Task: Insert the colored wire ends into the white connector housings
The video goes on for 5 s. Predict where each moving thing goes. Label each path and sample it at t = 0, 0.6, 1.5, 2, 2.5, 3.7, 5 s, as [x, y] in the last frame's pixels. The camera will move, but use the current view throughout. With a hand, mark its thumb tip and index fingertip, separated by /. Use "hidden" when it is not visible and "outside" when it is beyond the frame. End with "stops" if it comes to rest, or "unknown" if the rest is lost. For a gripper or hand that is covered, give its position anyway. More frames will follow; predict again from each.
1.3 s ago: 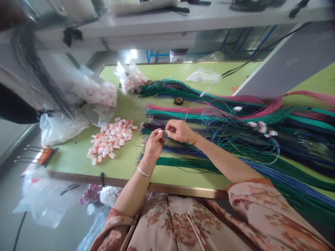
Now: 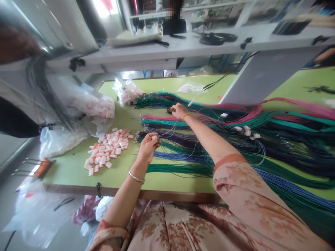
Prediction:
black tape roll: [170, 110] [174, 110] [190, 112] [171, 136] [172, 139] [160, 125] [166, 124]
white connector with colored wires: [155, 136] [159, 131] [163, 135] [163, 134] [165, 135] [158, 135] [160, 133]
left hand: [159, 136]/[157, 135] [168, 131]/[159, 129] [166, 134]/[167, 138] [167, 135]/[168, 139] [169, 132]/[168, 136] [163, 135]/[161, 135] [164, 135]/[164, 135]
right hand: [173, 113]/[171, 111] [173, 111]/[172, 111] [184, 123]/[186, 120] [169, 138]/[174, 140] [169, 140]/[170, 139] [159, 127]/[160, 119] [163, 126]/[168, 121]

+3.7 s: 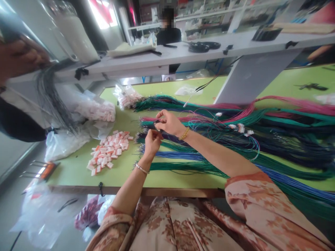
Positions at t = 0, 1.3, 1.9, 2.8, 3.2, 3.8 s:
black tape roll: [158, 125] [162, 124] [169, 145] [173, 150] [164, 120] hidden
white connector with colored wires: [156, 135] [158, 133] [161, 138] [166, 141] [160, 136] [152, 135]
left hand: [161, 135]/[159, 135] [162, 135]/[162, 134] [167, 135]/[162, 139] [166, 136]/[165, 141] [162, 135]/[162, 140] [157, 135]/[153, 132]
right hand: [157, 127]/[157, 120] [160, 126]/[165, 121] [165, 139]/[167, 143] [165, 157]/[168, 160] [163, 124]/[161, 117] [168, 114]/[163, 112]

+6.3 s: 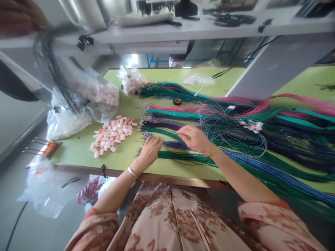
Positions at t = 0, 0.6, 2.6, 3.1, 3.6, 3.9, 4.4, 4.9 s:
white and orange connector housing: hidden hidden [120, 150] [140, 148] [142, 148] [142, 148] [144, 152] [141, 152]
left hand: [159, 146]/[164, 141] [156, 148]/[163, 143] [125, 147]/[122, 148] [140, 147]/[140, 144] [142, 146]/[142, 144] [143, 147]/[143, 145] [146, 150]/[144, 150] [143, 150]/[143, 150]
right hand: [180, 135]/[176, 134] [165, 136]/[164, 134] [144, 153]/[145, 153] [145, 151]/[148, 151] [148, 152]/[150, 152] [149, 152]/[150, 154] [149, 156]/[150, 159] [153, 144]/[155, 144]

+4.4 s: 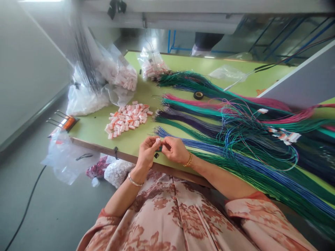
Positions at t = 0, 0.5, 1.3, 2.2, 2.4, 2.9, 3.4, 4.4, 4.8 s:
white and orange connector housing: [158, 142] [155, 141] [156, 141] [163, 137] [164, 137] [165, 137] [165, 139] [163, 137] [164, 135]
blue wire: hidden hidden [171, 132] [168, 139] [169, 138] [169, 137] [168, 139] hidden hidden
green wire: hidden hidden hidden hidden hidden hidden hidden [159, 116] [168, 126]
left hand: [161, 140]/[158, 140] [157, 139]/[156, 139] [159, 139]/[158, 139] [163, 135]/[162, 134] [165, 135]/[164, 134] [167, 136]/[164, 135] [169, 138]/[164, 137] [165, 136]/[163, 135] [165, 133]/[163, 132]
right hand: [163, 146]/[163, 149] [167, 135]/[168, 135] [171, 132]/[171, 133] [169, 140]/[171, 142] [170, 141]/[171, 143] [169, 141]/[172, 143] [169, 143]/[169, 146] [162, 119]/[161, 120] [169, 129]/[170, 131]

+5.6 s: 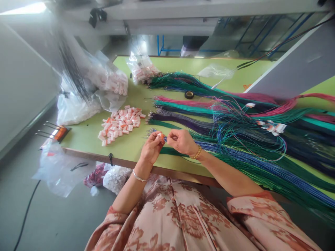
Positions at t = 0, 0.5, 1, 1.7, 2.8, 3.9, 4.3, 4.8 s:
dark purple wire: hidden hidden hidden hidden hidden hidden [157, 114] [150, 110]
right hand: [168, 140]/[170, 143] [165, 140]/[169, 142] [168, 139]/[171, 141] [168, 140]/[171, 144] [167, 143]/[168, 146] [171, 115]/[170, 116] [162, 117]/[160, 117] [152, 113]/[153, 113]

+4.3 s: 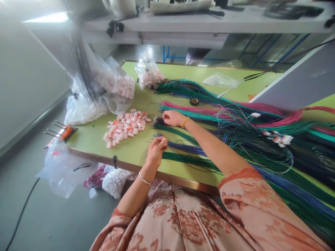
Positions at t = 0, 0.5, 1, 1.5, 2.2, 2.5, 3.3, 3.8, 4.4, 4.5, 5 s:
white and orange connector housing: [165, 142] [165, 141] [168, 139] [171, 139] [171, 138] [173, 141] [170, 138] stops
dark purple wire: [163, 119] [157, 115] [173, 134] [176, 140] [175, 139] [176, 141] hidden hidden hidden hidden hidden
teal wire: hidden hidden hidden hidden hidden hidden hidden [183, 113] [165, 111] [165, 113] [176, 134]
left hand: [166, 139]/[165, 139] [167, 139]/[165, 139] [169, 137]/[168, 136] [172, 137]/[170, 136] [173, 137]/[170, 137] [177, 138]/[172, 139] [171, 135]/[170, 136] stops
right hand: [168, 122]/[166, 121] [159, 118]/[159, 118] [174, 138]/[175, 137] [178, 143]/[178, 142] [176, 142]/[177, 145] [176, 143]/[178, 146] [180, 118]/[178, 118] [183, 114]/[184, 115] [167, 113]/[167, 113] [167, 115]/[167, 116] [177, 137]/[178, 138]

